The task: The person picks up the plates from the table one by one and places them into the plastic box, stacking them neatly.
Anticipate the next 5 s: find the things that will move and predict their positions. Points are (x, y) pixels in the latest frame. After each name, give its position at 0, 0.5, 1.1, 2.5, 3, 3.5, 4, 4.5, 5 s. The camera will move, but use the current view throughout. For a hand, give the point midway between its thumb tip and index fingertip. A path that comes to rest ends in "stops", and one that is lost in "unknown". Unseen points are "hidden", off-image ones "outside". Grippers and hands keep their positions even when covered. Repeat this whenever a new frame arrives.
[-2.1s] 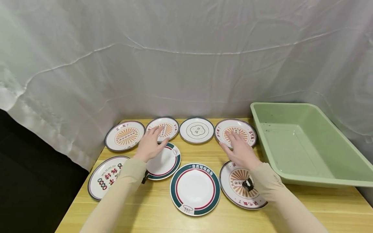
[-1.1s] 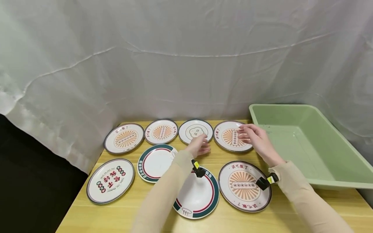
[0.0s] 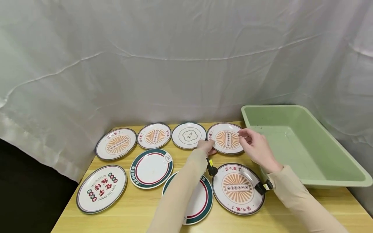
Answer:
white plate with orange sunburst: (226, 138) (226, 139) (227, 138) (208, 137) (203, 140) (203, 145) (206, 148) (206, 150) (210, 149)
left hand: (213, 143) (212, 145) (212, 141) (190, 132) (185, 134) (185, 138) (187, 138) (188, 141) (190, 140)
right hand: (240, 135) (242, 135) (244, 135) (242, 132) (232, 132) (223, 136) (219, 141) (220, 146) (223, 146)

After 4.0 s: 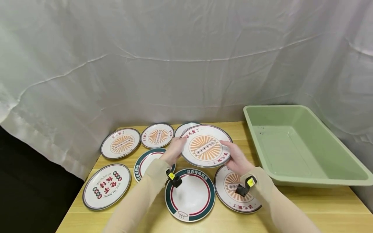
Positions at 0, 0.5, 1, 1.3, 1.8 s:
white plate with orange sunburst: (206, 146) (207, 148) (210, 148) (213, 147) (217, 142)
right hand: (220, 141) (222, 145) (225, 145) (228, 144) (233, 141)

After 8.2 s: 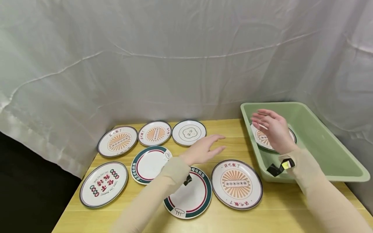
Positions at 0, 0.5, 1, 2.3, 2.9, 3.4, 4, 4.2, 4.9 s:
white plate with teal rim: (188, 192) (188, 192) (188, 192) (188, 189) (188, 184) (186, 179) (185, 165) (184, 160) (193, 148)
left hand: (226, 142) (201, 152) (193, 162) (192, 171) (188, 169) (183, 162) (176, 154) (175, 151) (182, 143)
right hand: (259, 114) (229, 135) (214, 152) (218, 153) (219, 154) (218, 154) (221, 152) (221, 152) (221, 146)

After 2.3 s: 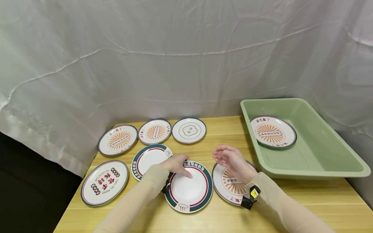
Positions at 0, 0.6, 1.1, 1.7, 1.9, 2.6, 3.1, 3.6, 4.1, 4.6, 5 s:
white plate with teal rim: (188, 186) (188, 181) (186, 176) (185, 163) (184, 158) (193, 145) (203, 142) (209, 143) (212, 144) (213, 144) (216, 140)
left hand: (192, 169) (188, 167) (183, 160) (176, 152) (175, 149) (182, 141) (189, 139) (195, 139) (197, 139) (198, 138) (200, 135)
right hand: (218, 150) (219, 151) (218, 152) (221, 149) (221, 149) (221, 144) (223, 134) (224, 133) (225, 140) (227, 140) (231, 137)

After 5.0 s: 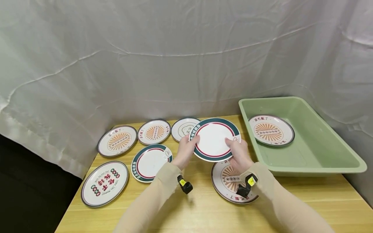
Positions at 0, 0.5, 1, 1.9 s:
white plate with teal rim: (215, 139) (223, 134) (236, 128) (267, 120)
left hand: (199, 134) (199, 128) (209, 126) (242, 134)
right hand: (229, 136) (238, 132) (253, 126) (282, 122)

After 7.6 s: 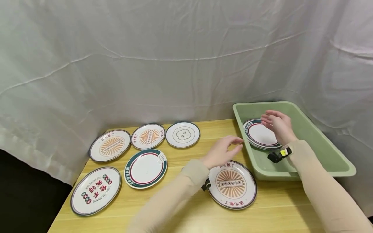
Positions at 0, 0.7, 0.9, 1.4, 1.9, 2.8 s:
white plate with orange sunburst: (232, 184) (232, 184) (232, 184) (232, 184) (232, 184) (224, 181)
left hand: (243, 144) (215, 150) (216, 156) (220, 163) (222, 171) (215, 169)
right hand: (267, 114) (242, 129) (238, 135) (234, 142) (234, 143) (227, 150)

